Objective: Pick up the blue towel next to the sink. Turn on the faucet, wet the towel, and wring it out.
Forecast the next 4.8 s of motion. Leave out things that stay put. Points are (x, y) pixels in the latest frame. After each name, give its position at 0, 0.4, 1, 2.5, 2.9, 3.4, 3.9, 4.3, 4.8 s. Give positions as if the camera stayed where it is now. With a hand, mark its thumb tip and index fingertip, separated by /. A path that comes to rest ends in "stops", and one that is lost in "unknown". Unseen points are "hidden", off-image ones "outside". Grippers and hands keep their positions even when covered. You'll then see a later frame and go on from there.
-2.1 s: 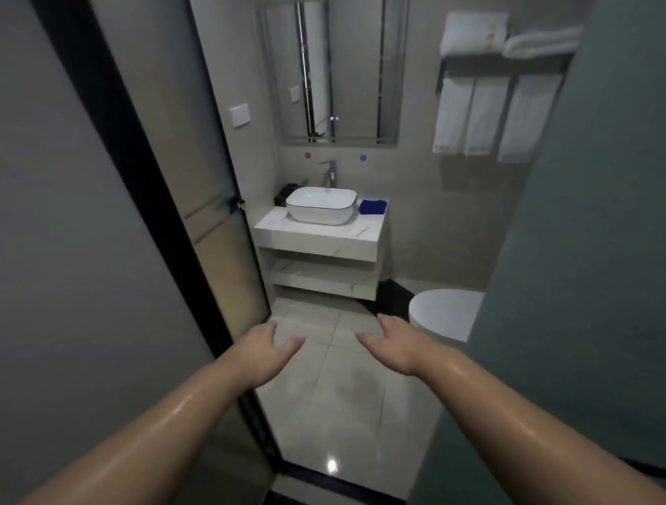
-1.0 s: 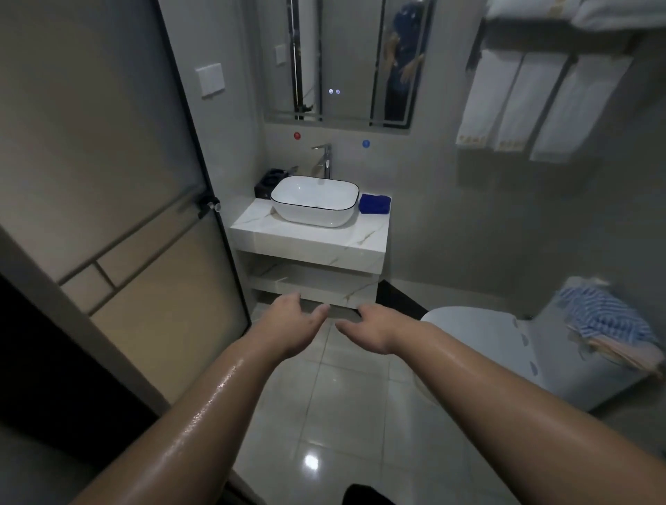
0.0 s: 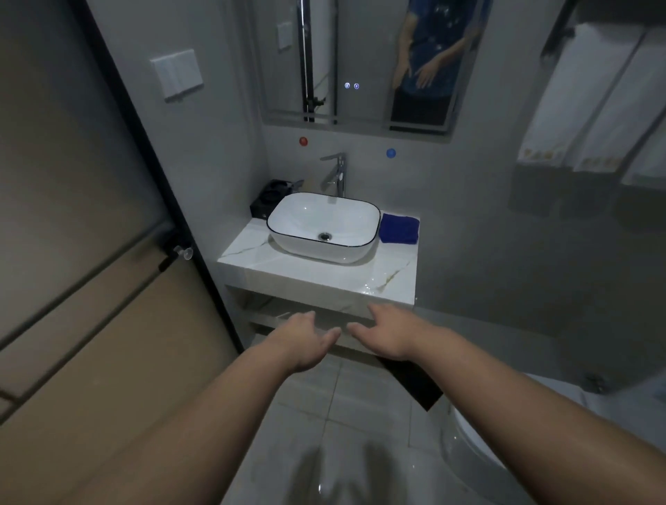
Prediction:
blue towel: (400, 229) (400, 229) (400, 229) (399, 224) (375, 178) (337, 193) (322, 197) (322, 197) (325, 212)
left hand: (337, 325)/(308, 307) (331, 266)/(308, 256) (318, 207)/(306, 204) (332, 201)/(330, 206) (334, 198)/(334, 198) (325, 193)/(328, 185) (322, 168)/(323, 173) (331, 156)/(335, 156) (318, 216)/(313, 215)
right hand: (348, 322)/(365, 307) (349, 267)/(366, 261) (334, 216)/(346, 223) (388, 233)/(395, 236) (385, 177)/(381, 178) (350, 191)/(346, 197) (369, 221)/(372, 227) (371, 225)/(374, 228) (371, 225)/(375, 233)

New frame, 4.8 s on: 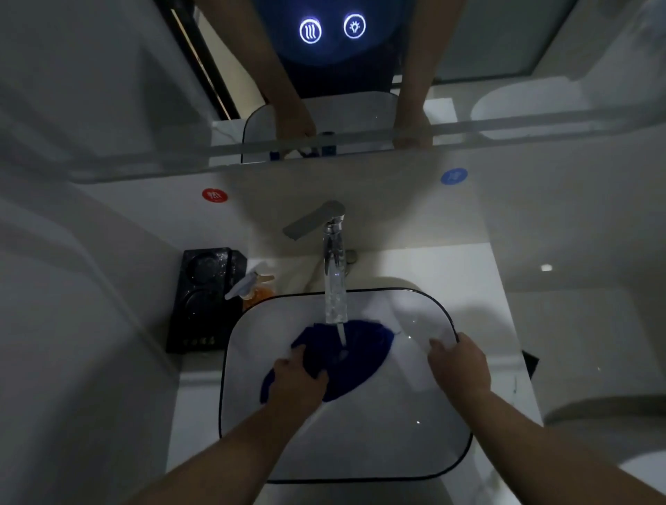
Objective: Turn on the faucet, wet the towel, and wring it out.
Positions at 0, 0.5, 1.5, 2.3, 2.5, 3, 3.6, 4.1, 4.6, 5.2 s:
blue towel: (335, 358) (360, 343) (343, 344) (335, 374) (332, 357) (347, 360) (353, 366) (339, 397) (357, 371) (362, 407)
left hand: (322, 367)/(305, 347) (340, 336)/(331, 318) (357, 361)/(318, 326) (346, 348)/(344, 348) (326, 364)/(333, 342) (290, 295)/(302, 298) (275, 287)/(280, 309) (344, 440)/(315, 360) (368, 413)/(354, 376) (346, 353)/(382, 373)
right hand: (432, 341)/(443, 350) (433, 339)/(442, 349) (434, 340)/(445, 346) (325, 325)/(346, 323) (324, 334)/(319, 343) (369, 347)/(387, 347) (374, 368)/(377, 361) (349, 414)/(346, 392) (378, 349)/(355, 336) (386, 389)/(367, 371)

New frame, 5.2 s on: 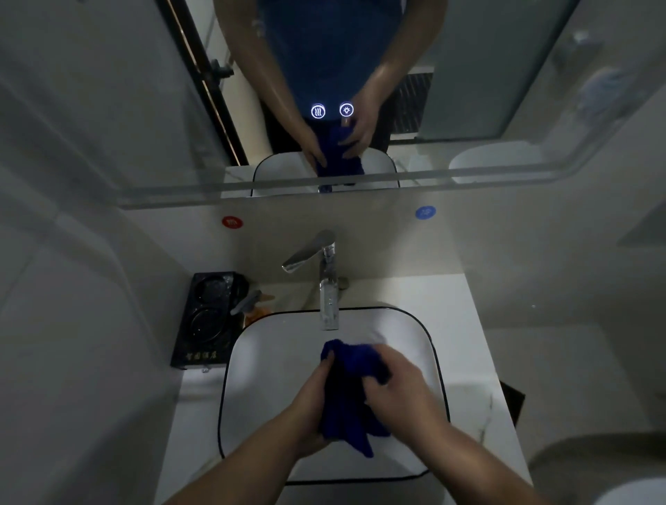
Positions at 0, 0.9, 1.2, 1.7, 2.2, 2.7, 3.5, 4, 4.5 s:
blue towel: (350, 394) (331, 401) (332, 404) (333, 403) (340, 384) (331, 417) (344, 389) (349, 390) (343, 403)
left hand: (337, 353)/(367, 374) (366, 397)/(359, 401) (350, 424)/(347, 422) (336, 416)/(331, 410) (333, 396)/(332, 378) (358, 424)/(347, 424) (328, 399)/(334, 347) (337, 403)/(340, 379) (360, 422)/(358, 425)
right hand: (370, 379)/(354, 363) (356, 424)/(328, 395) (353, 417)/(338, 350) (350, 413)/(326, 372) (351, 404)/(342, 362) (351, 413)/(331, 370) (353, 401)/(345, 381) (353, 419)/(350, 377) (362, 412)/(337, 359)

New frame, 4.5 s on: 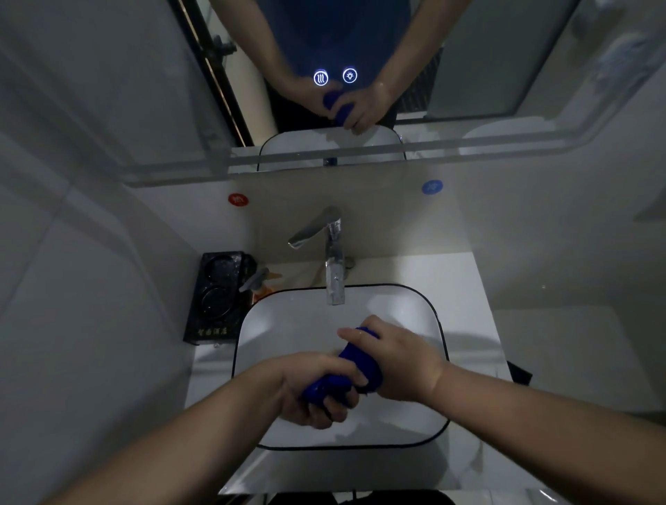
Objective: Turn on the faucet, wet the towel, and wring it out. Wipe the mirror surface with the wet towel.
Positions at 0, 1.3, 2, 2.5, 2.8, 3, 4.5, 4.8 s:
blue towel: (349, 373) (355, 366) (358, 340) (359, 334) (354, 327) (355, 319) (348, 346) (269, 409)
left hand: (365, 389)/(363, 393) (356, 388)/(352, 378) (360, 315)/(347, 338) (358, 298)/(350, 321) (344, 321)/(346, 316) (351, 331)/(345, 304) (266, 320)/(270, 324) (277, 312)/(290, 315)
right hand: (368, 382)/(343, 332) (378, 367)/(366, 345) (349, 362)/(356, 358) (356, 369)/(354, 356) (356, 345)/(375, 305) (386, 287)/(353, 316) (408, 328)/(375, 345) (376, 361)/(358, 356)

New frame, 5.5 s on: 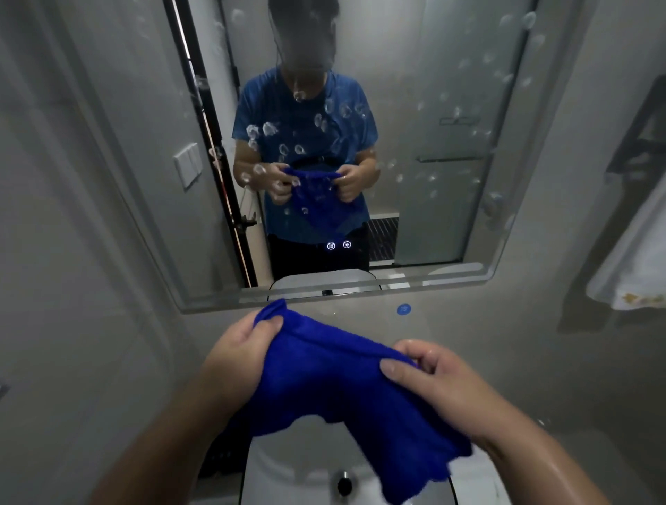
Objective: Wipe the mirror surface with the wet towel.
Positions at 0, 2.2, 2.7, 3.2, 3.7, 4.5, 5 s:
blue towel: (354, 387) hidden (513, 187) (474, 102) (514, 108) (508, 110) outside

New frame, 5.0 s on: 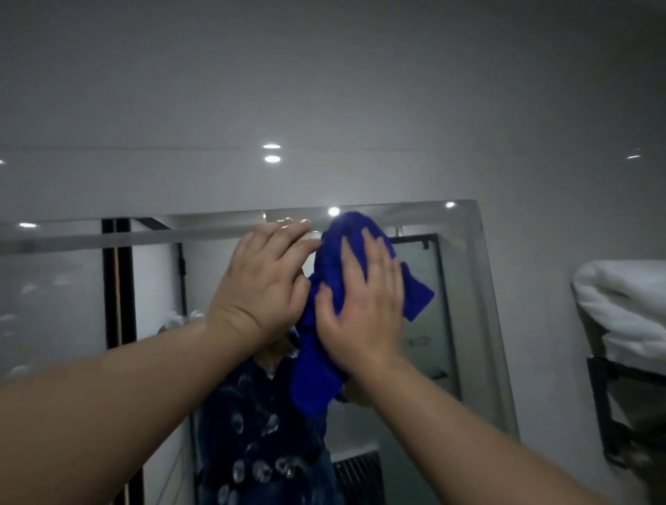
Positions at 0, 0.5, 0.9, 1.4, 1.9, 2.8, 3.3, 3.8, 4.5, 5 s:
blue towel: (349, 302) (374, 378) (304, 253) (285, 421) (233, 354) (173, 331) (394, 317) outside (376, 345) outside
left hand: (298, 274)/(311, 244) (135, 218)/(122, 234) (134, 217)/(125, 235) (131, 221)/(122, 234) (131, 217)/(123, 231) (131, 216)/(123, 221) unknown
right hand: (324, 290)/(345, 242) (345, 386)/(359, 330) (282, 223)/(327, 198) (261, 449)/(250, 392) (195, 350)/(219, 289) (134, 322)/(160, 261) (373, 302)/(394, 278) outside (354, 345)/(378, 312) outside

